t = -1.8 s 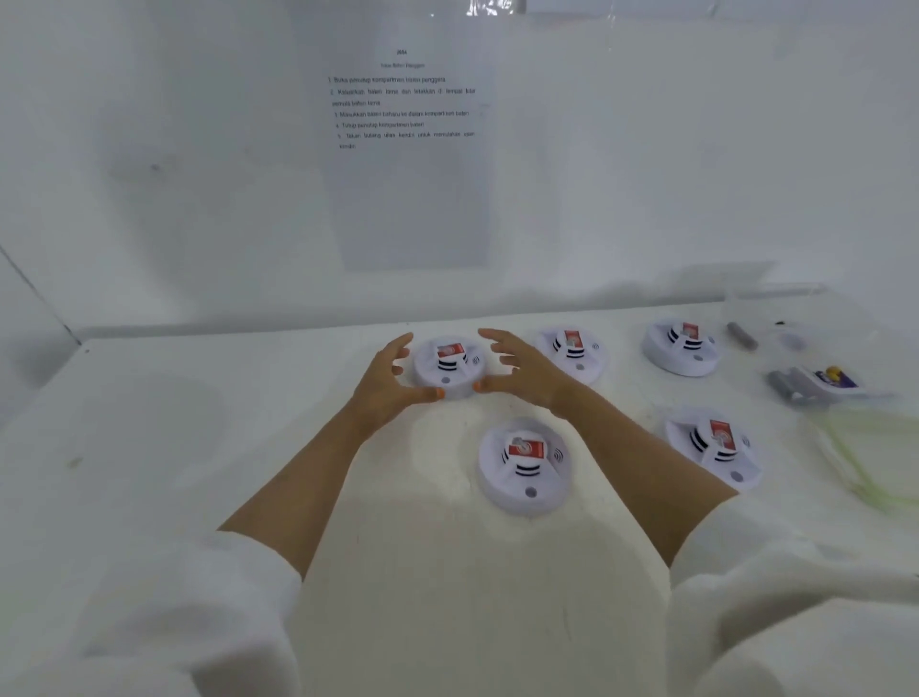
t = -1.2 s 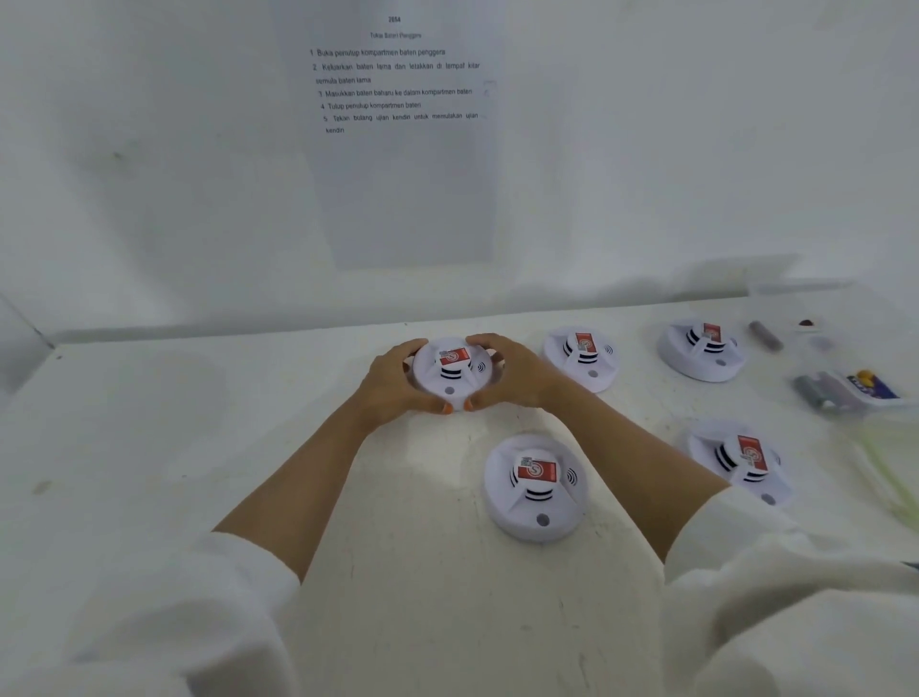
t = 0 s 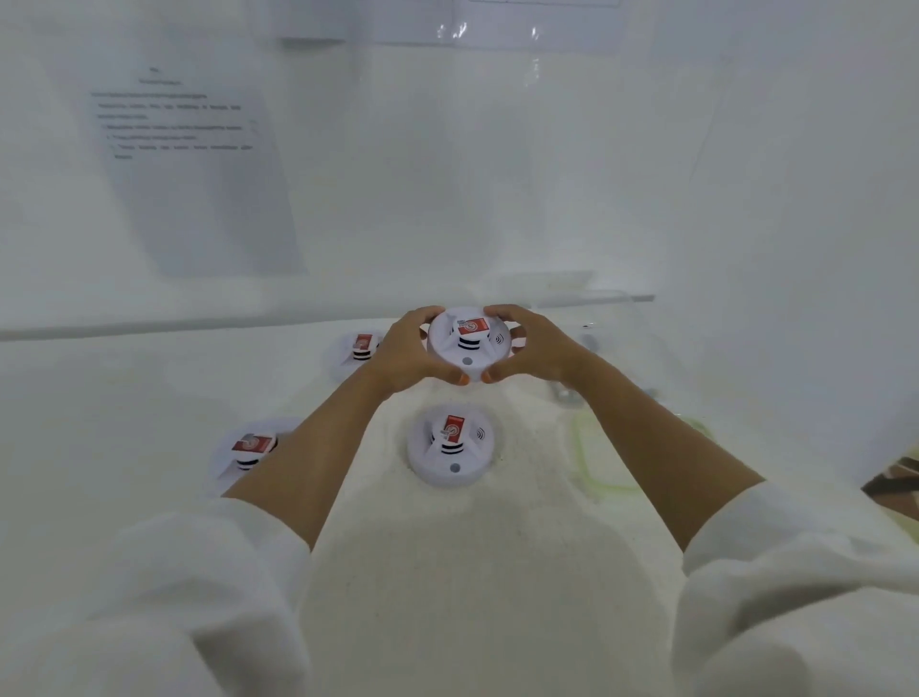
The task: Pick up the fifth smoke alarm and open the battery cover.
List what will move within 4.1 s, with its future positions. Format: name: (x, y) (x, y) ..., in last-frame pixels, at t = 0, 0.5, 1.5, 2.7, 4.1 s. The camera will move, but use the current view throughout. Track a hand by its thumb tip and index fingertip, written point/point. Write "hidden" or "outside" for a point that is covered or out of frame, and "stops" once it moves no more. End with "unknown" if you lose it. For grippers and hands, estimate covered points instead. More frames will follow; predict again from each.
white round smoke alarm: (470, 342) (554, 331) (576, 290) (582, 305) (582, 315)
left hand: (472, 385)/(453, 320) (561, 370)/(531, 313) (613, 345)/(568, 289) (595, 351)/(570, 273) (595, 358)/(569, 283)
right hand: (481, 380)/(484, 314) (572, 367)/(559, 307) (597, 289)/(575, 310) (595, 312)/(596, 276) (592, 343)/(568, 285)

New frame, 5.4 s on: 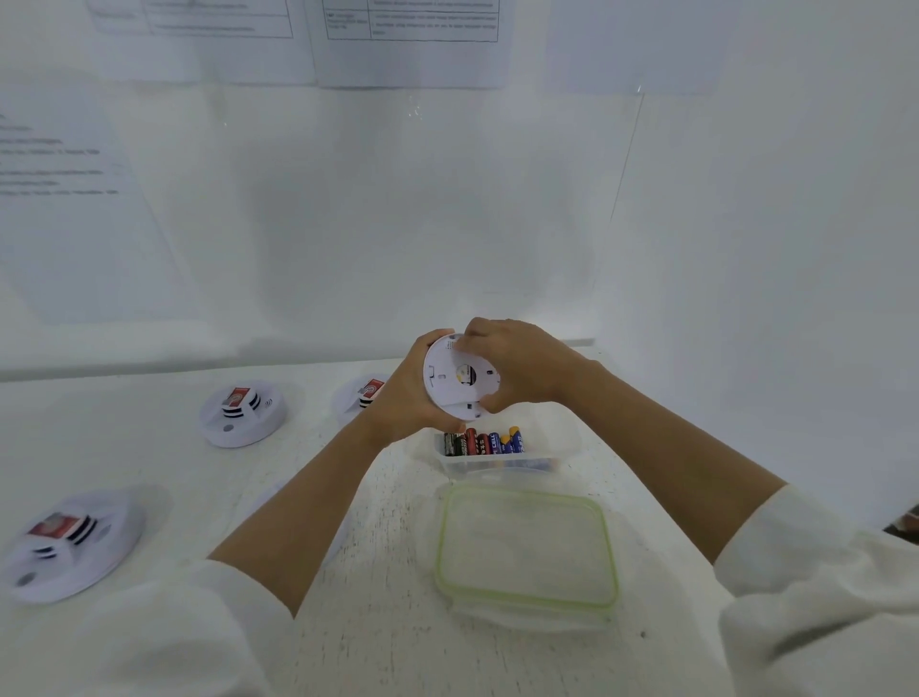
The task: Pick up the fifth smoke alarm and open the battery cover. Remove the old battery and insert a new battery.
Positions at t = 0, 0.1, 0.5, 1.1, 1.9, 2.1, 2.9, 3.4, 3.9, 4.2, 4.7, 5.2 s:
white round smoke alarm: (464, 377) (464, 376) (466, 371) (467, 367) (466, 407) (459, 433) (405, 528) (448, 435) (447, 390) (450, 383) (453, 376) (454, 376)
white battery cover plate: (465, 375) (467, 375) (469, 369) (471, 364) (495, 397) (513, 433) (526, 554) stops
black battery: hidden hidden hidden hidden hidden hidden (418, 547) (465, 441) (463, 388) (463, 382) stops
black battery: hidden hidden hidden hidden hidden hidden (441, 519) (481, 430) (474, 382) (477, 382) stops
left hand: (470, 427)/(457, 342) (472, 425)/(457, 340) (476, 425)/(460, 334) (473, 421)/(462, 332) (483, 464)/(453, 368) (473, 505)/(447, 392) (420, 624)/(393, 472) (454, 512)/(436, 397) (458, 454)/(440, 357) (458, 442)/(444, 349) (461, 433)/(447, 342) (463, 432)/(446, 344)
right hand: (477, 404)/(457, 346) (475, 406)/(458, 343) (480, 405)/(465, 341) (492, 396)/(469, 337) (511, 442)/(493, 368) (532, 476)/(510, 398) (515, 552)/(502, 495) (469, 454)/(457, 414) (467, 411)/(466, 388) (469, 396)/(458, 365) (467, 392)/(470, 371) (470, 401)/(468, 370)

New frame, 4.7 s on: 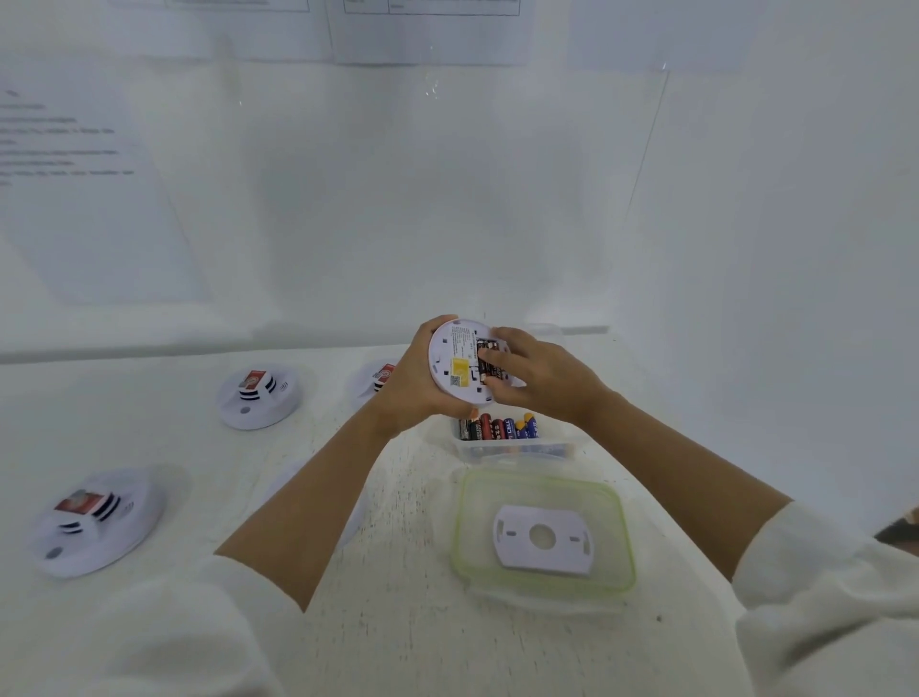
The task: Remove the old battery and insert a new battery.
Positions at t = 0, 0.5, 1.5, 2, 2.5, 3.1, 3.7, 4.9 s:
white round smoke alarm: (470, 361) (471, 361) (468, 355) (484, 361) (486, 365) (482, 361) (468, 342) (462, 328)
black battery: (482, 359) (487, 362) (550, 397) (544, 423) stops
black battery: (494, 358) (498, 364) (494, 356) (509, 364) (508, 363) (518, 346) (555, 423) (555, 423)
left hand: (478, 417)/(464, 327) (480, 417)/(463, 329) (474, 413)/(460, 318) (490, 419)/(474, 323) (492, 419)/(477, 328) (487, 418)/(472, 323) (476, 399)/(456, 309) (473, 383)/(452, 300)
right hand: (484, 377)/(487, 356) (487, 386)/(485, 355) (547, 427)/(544, 377) (502, 355)/(506, 340) (490, 372)/(511, 350) (513, 341)/(521, 323) (551, 367)/(546, 363) (504, 293)/(511, 279)

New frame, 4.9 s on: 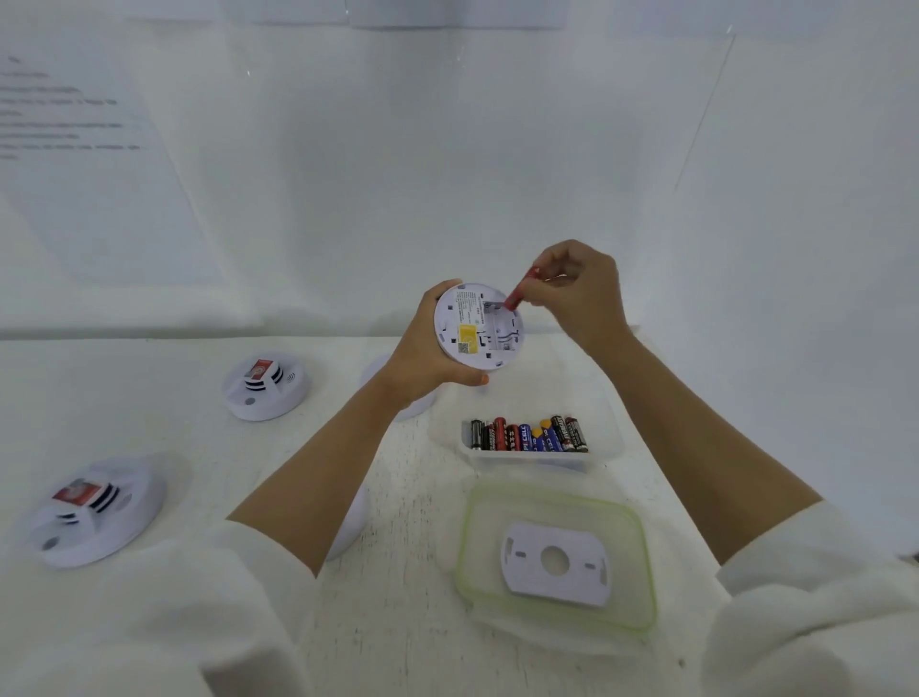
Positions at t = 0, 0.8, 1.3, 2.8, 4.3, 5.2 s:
white round smoke alarm: (478, 326) (469, 329) (466, 324) (442, 323) (427, 501) (429, 497)
red battery: (521, 289) (489, 327) (483, 322) (454, 323) (445, 504) (448, 498)
red battery: hidden hidden hidden (494, 355) (463, 501) (466, 496)
left hand: (488, 387)/(469, 295) (481, 395)/(460, 295) (478, 389)/(456, 287) (449, 376)/(431, 292) (430, 599)/(422, 446) (428, 583)/(420, 444)
right hand: (526, 290)/(534, 275) (495, 348)/(493, 328) (486, 349)/(484, 320) (485, 345)/(490, 333) (501, 495)/(496, 462) (548, 572)/(539, 511)

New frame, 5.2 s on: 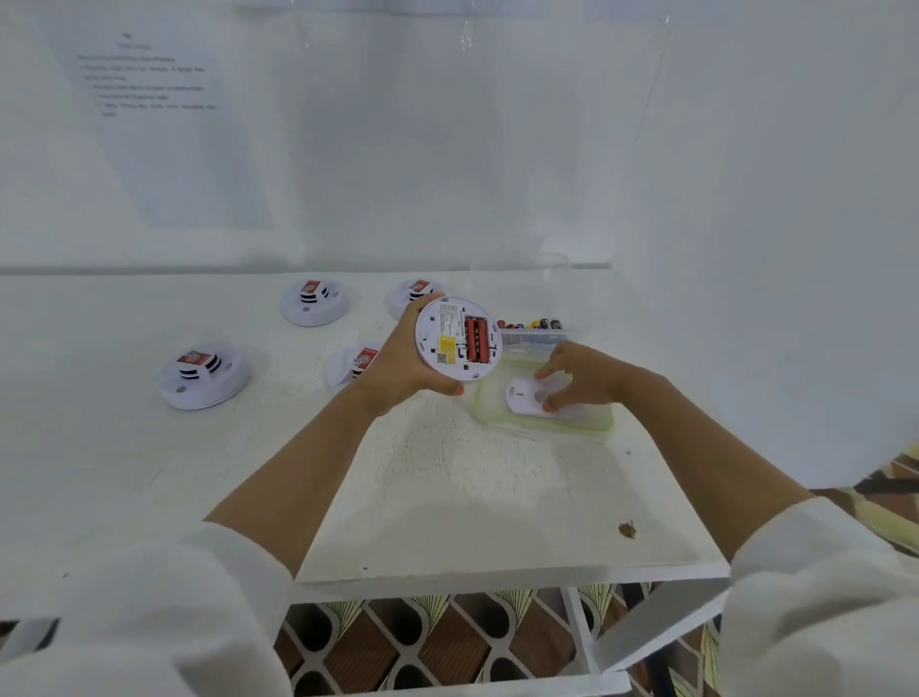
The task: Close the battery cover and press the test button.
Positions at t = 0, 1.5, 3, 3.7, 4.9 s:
white round smoke alarm: (458, 339) (490, 278) (482, 271) (483, 270) (233, 268)
white battery cover plate: (543, 398) (499, 274) (485, 269) (486, 268) hidden
left hand: (458, 395)/(451, 305) (500, 322)/(482, 248) (490, 317)/(477, 241) (493, 317)/(475, 243) (215, 271)/(207, 229)
right hand: (539, 406)/(532, 375) (493, 300)/(484, 252) (480, 292)/(468, 246) (477, 288)/(475, 239) (266, 263)/(258, 230)

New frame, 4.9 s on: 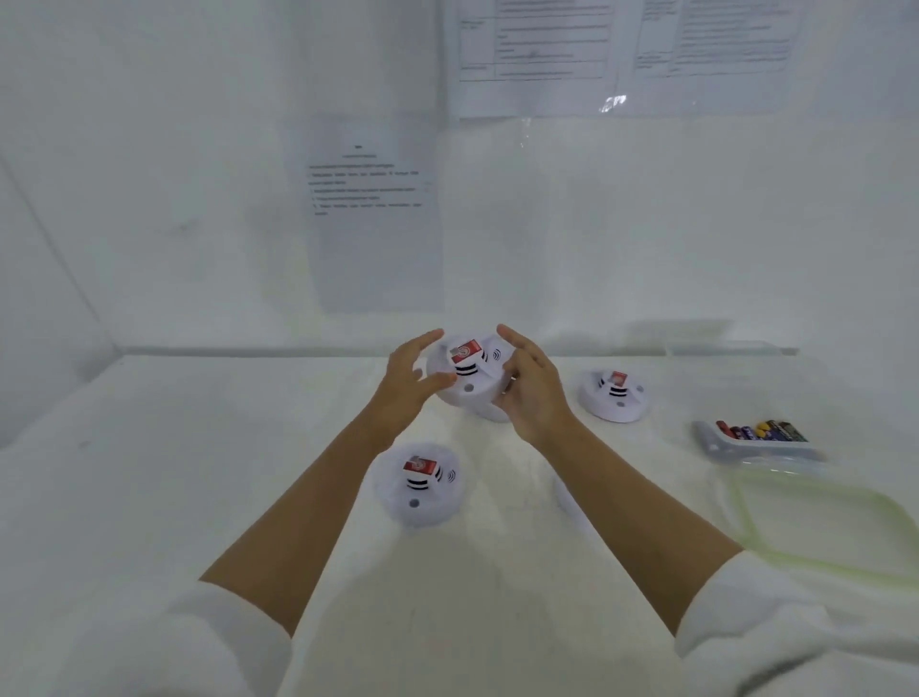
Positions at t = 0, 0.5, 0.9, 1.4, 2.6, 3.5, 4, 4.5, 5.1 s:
white round smoke alarm: (468, 368) (372, 374) (387, 385) stops
left hand: (455, 372)/(444, 328) (362, 392)/(362, 349) (374, 403)/(379, 358) (376, 403)/(381, 360) stops
right hand: (503, 364)/(493, 328) (369, 403)/(389, 350) (376, 412)/(403, 363) (383, 409)/(406, 364) (391, 402)/(401, 371) stops

